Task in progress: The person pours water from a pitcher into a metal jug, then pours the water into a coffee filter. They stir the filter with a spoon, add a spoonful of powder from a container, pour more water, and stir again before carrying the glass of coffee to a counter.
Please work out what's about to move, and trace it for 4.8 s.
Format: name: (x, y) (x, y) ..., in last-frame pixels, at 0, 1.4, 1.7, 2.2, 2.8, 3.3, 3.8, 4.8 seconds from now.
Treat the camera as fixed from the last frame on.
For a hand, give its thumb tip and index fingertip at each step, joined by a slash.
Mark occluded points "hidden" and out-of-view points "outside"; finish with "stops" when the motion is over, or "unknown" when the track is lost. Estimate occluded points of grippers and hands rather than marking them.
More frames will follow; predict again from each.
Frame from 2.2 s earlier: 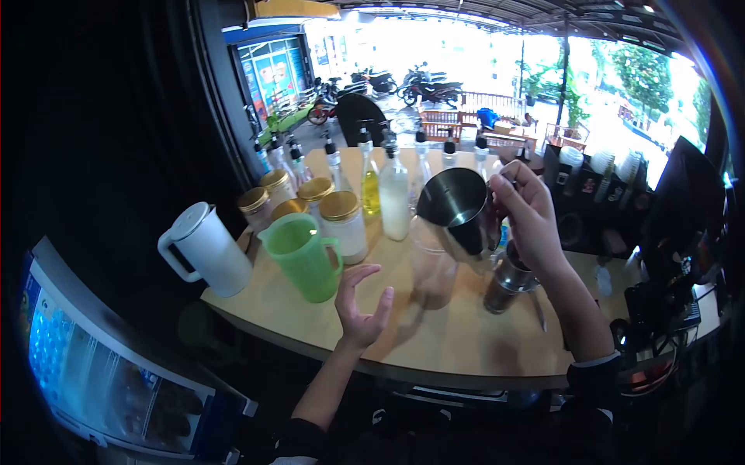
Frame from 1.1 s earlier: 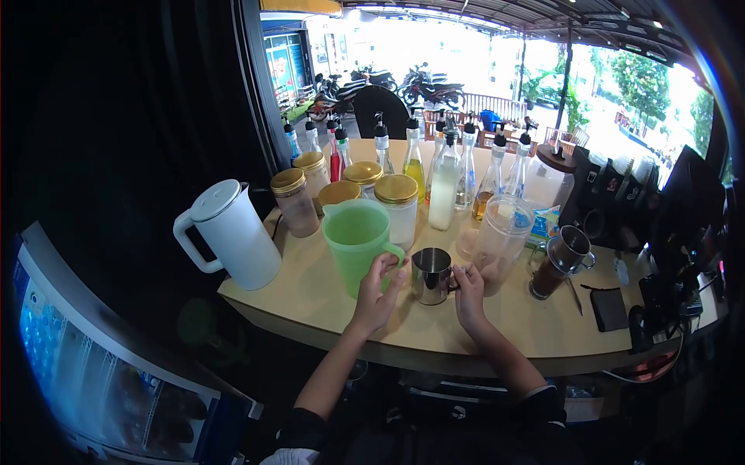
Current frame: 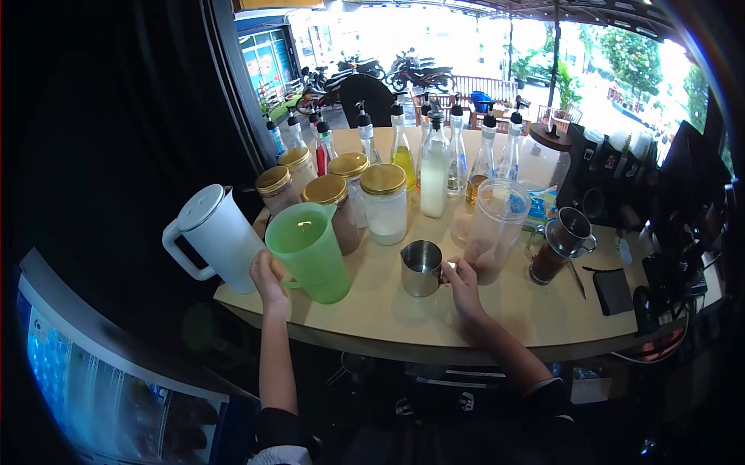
small stainless steel jug: (421, 267) (400, 237) (408, 238) (407, 243) (410, 248) stops
green plastic pitcher: (309, 253) (326, 244) (332, 242) (334, 241) (334, 241) (336, 241) stops
left hand: (263, 245)/(267, 264) (287, 221)/(287, 240) (297, 214)/(296, 232) (300, 211)/(300, 229) (300, 211)/(299, 228) (304, 210)/(301, 227) stops
right hand: (444, 259)/(442, 266) (421, 212)/(424, 222) (428, 215)/(430, 225) (429, 220)/(428, 227) (432, 228)/(433, 236) (434, 231)/(435, 238) stops

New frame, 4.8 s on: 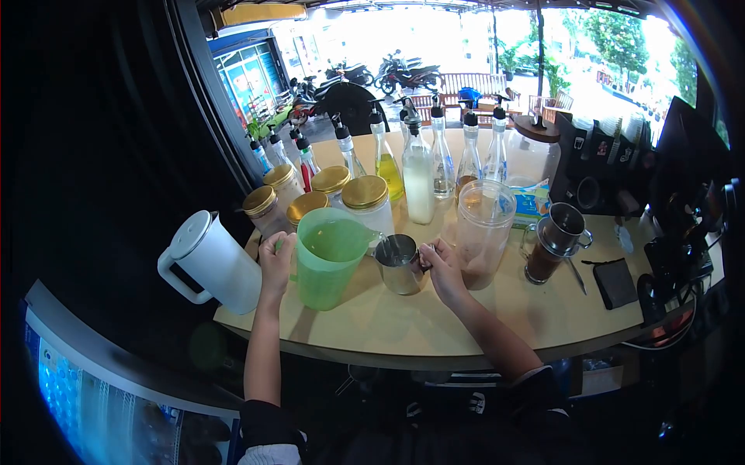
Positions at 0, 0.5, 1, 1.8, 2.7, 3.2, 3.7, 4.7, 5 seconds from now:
small stainless steel jug: (399, 264) (400, 263) (401, 263) (400, 265) (400, 266) (400, 266) (401, 264) (415, 269) (489, 274)
left hand: (292, 231)/(283, 252) (294, 230)/(286, 250) (295, 230)/(284, 250) (297, 229)/(286, 249) (300, 229)/(289, 250) (300, 230)/(289, 251) (296, 235)/(287, 257) (284, 251)/(295, 262) (283, 258)/(282, 260)
right hand: (421, 243)/(425, 250) (424, 241)/(426, 250) (424, 242)/(426, 250) (423, 244)/(427, 250) (423, 244)/(427, 249) (423, 243)/(427, 252) (425, 240)/(429, 246) (455, 235)/(456, 247) (534, 240)/(532, 252)

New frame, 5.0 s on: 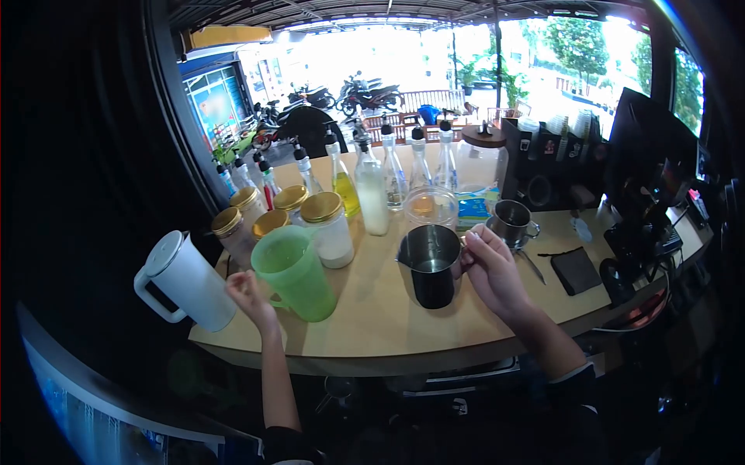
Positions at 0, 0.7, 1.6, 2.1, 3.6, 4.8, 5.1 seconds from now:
small stainless steel jug: (432, 265) (572, 198) (542, 186) (540, 186) (537, 185) (542, 183) (545, 184)
left hand: (250, 270)/(249, 273) (521, 242)/(507, 206) (515, 239)/(491, 208) (515, 239)/(492, 209) unknown
right hand: (470, 230)/(470, 241) (596, 175)/(598, 184) (551, 165)/(557, 171) (545, 166)/(552, 172) (539, 167)/(547, 170) (544, 167)/(554, 169) (546, 167)/(556, 170)

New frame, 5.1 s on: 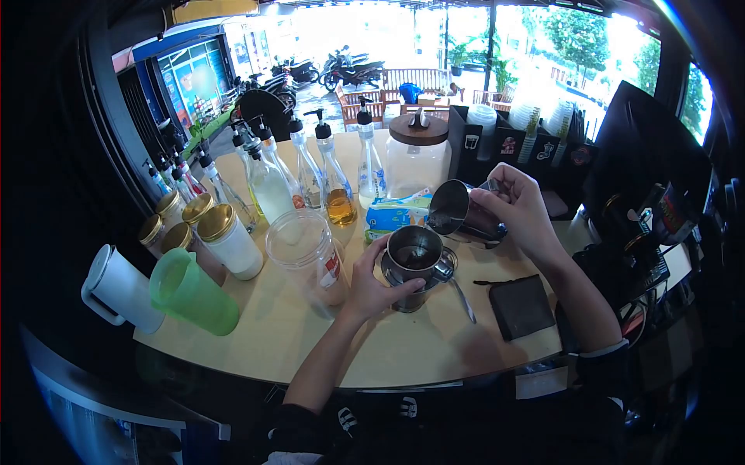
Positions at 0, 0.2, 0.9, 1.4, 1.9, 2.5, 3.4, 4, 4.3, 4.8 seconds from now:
small stainless steel jug: (467, 213) (460, 210) (460, 218) (481, 221) (495, 236) (520, 251) (540, 227) (531, 218) (526, 213) (526, 209)
right hand: (473, 187)/(489, 192) (466, 187)/(481, 190) (462, 196)/(480, 197) (487, 197)/(504, 202) (506, 213)/(513, 219) (518, 234)/(527, 241) (492, 189)/(507, 194) (480, 182)/(498, 185) (480, 179)/(499, 182) (481, 176)/(500, 179)

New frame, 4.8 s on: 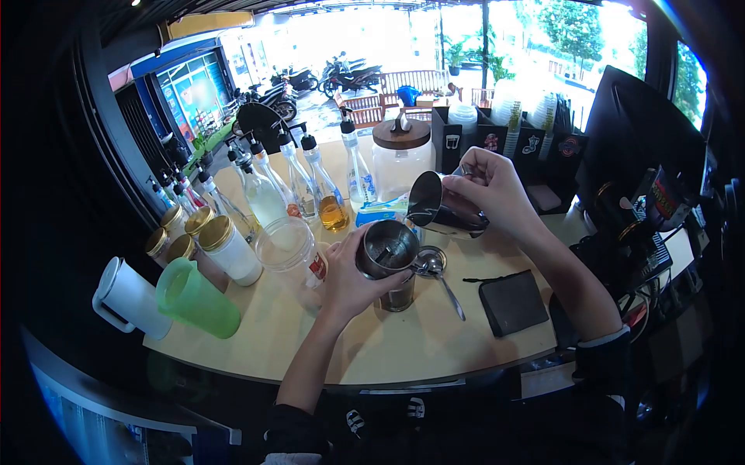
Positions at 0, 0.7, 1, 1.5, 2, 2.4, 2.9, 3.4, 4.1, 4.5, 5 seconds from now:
small stainless steel jug: (446, 203) (480, 225) (486, 242) (485, 244) (486, 256) stops
metal spoon: (448, 288) (448, 288) (448, 288) (448, 288) (447, 289) (466, 234) (407, 259) (432, 238) (427, 236) (421, 266) (425, 235)
right hand: (445, 175)/(464, 177) (489, 198)/(497, 204) (498, 221)/(508, 229) (507, 234)/(509, 235) (459, 304)/(446, 298) (481, 248)/(477, 244) (417, 266)/(420, 250) (419, 240)/(423, 241) (424, 229)/(421, 235) (412, 253)/(408, 251) (424, 225)/(419, 238)

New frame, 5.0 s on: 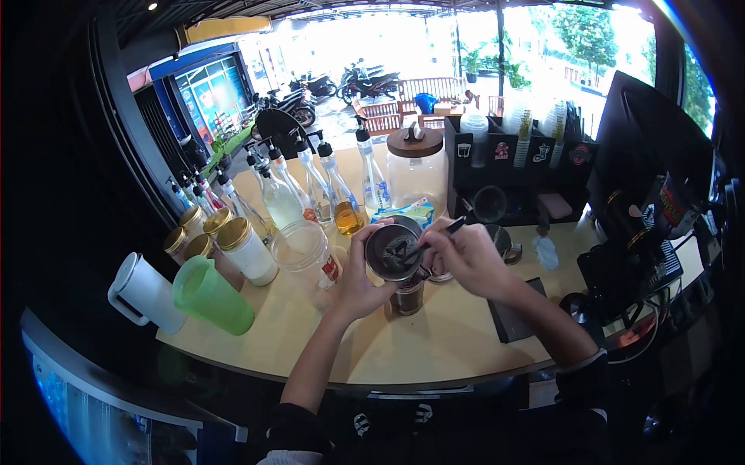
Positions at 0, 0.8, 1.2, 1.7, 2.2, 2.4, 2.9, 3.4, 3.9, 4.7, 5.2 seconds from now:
metal spoon: (431, 239) (422, 227) (416, 216) (406, 225) (418, 222) (413, 231) (399, 244) (489, 218) (460, 283) (457, 295) (457, 295)
left hand: (410, 274)/(380, 222) (398, 277)/(397, 218) (395, 275)/(398, 218) (397, 278)/(393, 219) (404, 278)/(393, 219) (402, 280)/(394, 219) (398, 280)/(392, 223) (406, 267)/(379, 218) stops
right hand: (431, 230)/(427, 243) (420, 212)/(420, 228) (412, 206)/(420, 217) (404, 215)/(410, 219) (416, 214)/(418, 225) (410, 218)/(414, 231) (398, 241)/(392, 230) (489, 206)/(486, 215) (468, 293)/(461, 285) (516, 246)/(514, 239) (508, 224)/(510, 231)

